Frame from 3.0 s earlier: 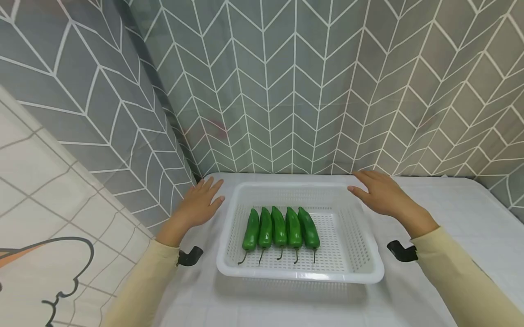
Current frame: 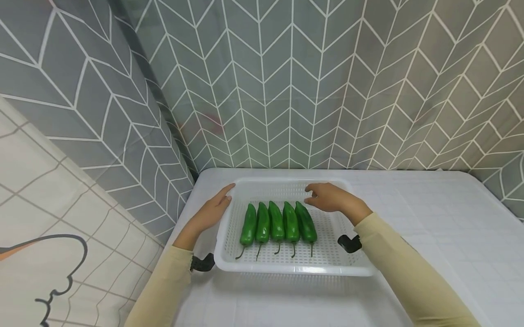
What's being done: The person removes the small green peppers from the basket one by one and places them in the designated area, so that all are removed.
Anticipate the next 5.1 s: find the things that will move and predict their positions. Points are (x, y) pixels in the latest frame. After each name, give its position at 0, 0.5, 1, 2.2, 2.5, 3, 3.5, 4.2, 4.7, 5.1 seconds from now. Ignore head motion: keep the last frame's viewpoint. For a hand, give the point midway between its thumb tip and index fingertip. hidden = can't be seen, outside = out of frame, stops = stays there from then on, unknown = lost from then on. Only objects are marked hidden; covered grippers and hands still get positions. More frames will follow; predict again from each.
green pepper: (306, 223) (306, 223) (306, 223) (307, 224) (309, 222) (309, 220) (312, 217) (323, 209) (332, 204) (344, 202)
right hand: (305, 198) (302, 202) (302, 206) (302, 212) (304, 211) (305, 209) (309, 205) (319, 197) (330, 191) (342, 188)

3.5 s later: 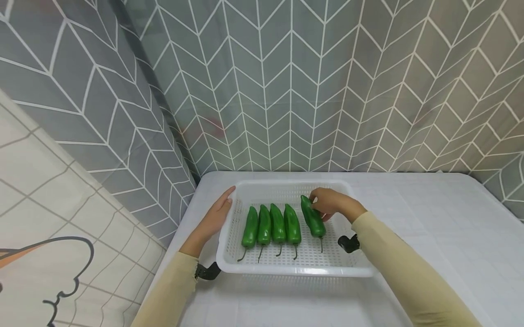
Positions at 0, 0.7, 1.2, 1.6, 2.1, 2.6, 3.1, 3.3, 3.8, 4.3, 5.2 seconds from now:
green pepper: (313, 218) (323, 210) (331, 205) (343, 203) (358, 202) (377, 199) (383, 205) (380, 209) (371, 223) (371, 230) (368, 225)
right hand: (309, 207) (320, 198) (330, 193) (342, 190) (360, 188) (382, 186) (390, 192) (386, 197) (372, 212) (368, 217) (363, 200)

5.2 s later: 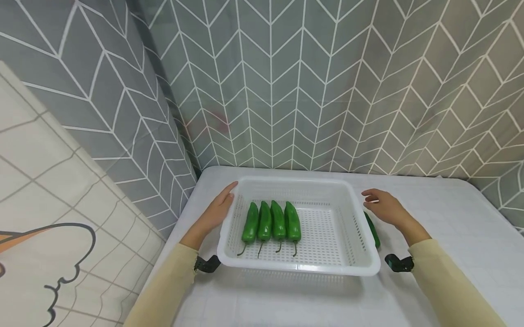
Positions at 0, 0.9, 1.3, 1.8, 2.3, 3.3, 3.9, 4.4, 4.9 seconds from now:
right hand: (364, 201) (344, 177) (334, 175) (322, 179) (313, 185) (301, 199) (295, 208) (293, 213) (292, 214)

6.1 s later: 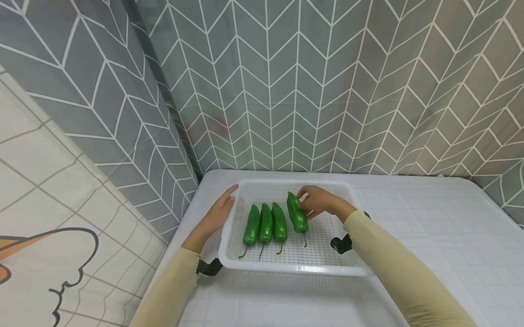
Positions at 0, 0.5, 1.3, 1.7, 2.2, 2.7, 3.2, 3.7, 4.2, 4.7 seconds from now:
green pepper: (297, 213) (304, 209) (313, 204) (324, 201) (339, 198) (350, 199) (360, 201) (373, 205) (381, 212) (388, 221)
right hand: (296, 205) (303, 201) (313, 195) (324, 192) (340, 188) (351, 190) (362, 192) (377, 195) (386, 203) (393, 212)

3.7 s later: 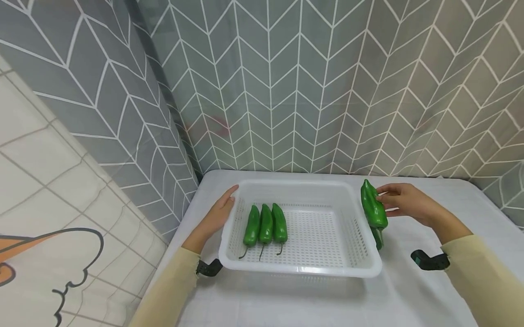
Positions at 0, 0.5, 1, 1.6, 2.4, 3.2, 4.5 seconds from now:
green pepper: (373, 206) (381, 213) (388, 222) (387, 229) (386, 231) (385, 227) (385, 227)
right hand: (377, 196) (386, 204) (393, 213) (390, 221) (388, 223) (388, 212) (355, 181)

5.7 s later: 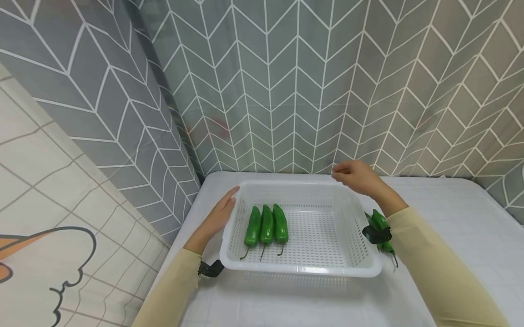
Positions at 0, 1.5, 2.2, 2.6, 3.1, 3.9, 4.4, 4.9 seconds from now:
right hand: (332, 174) (295, 193) (286, 206) (283, 214) (280, 219) (281, 218) (283, 216) (285, 212)

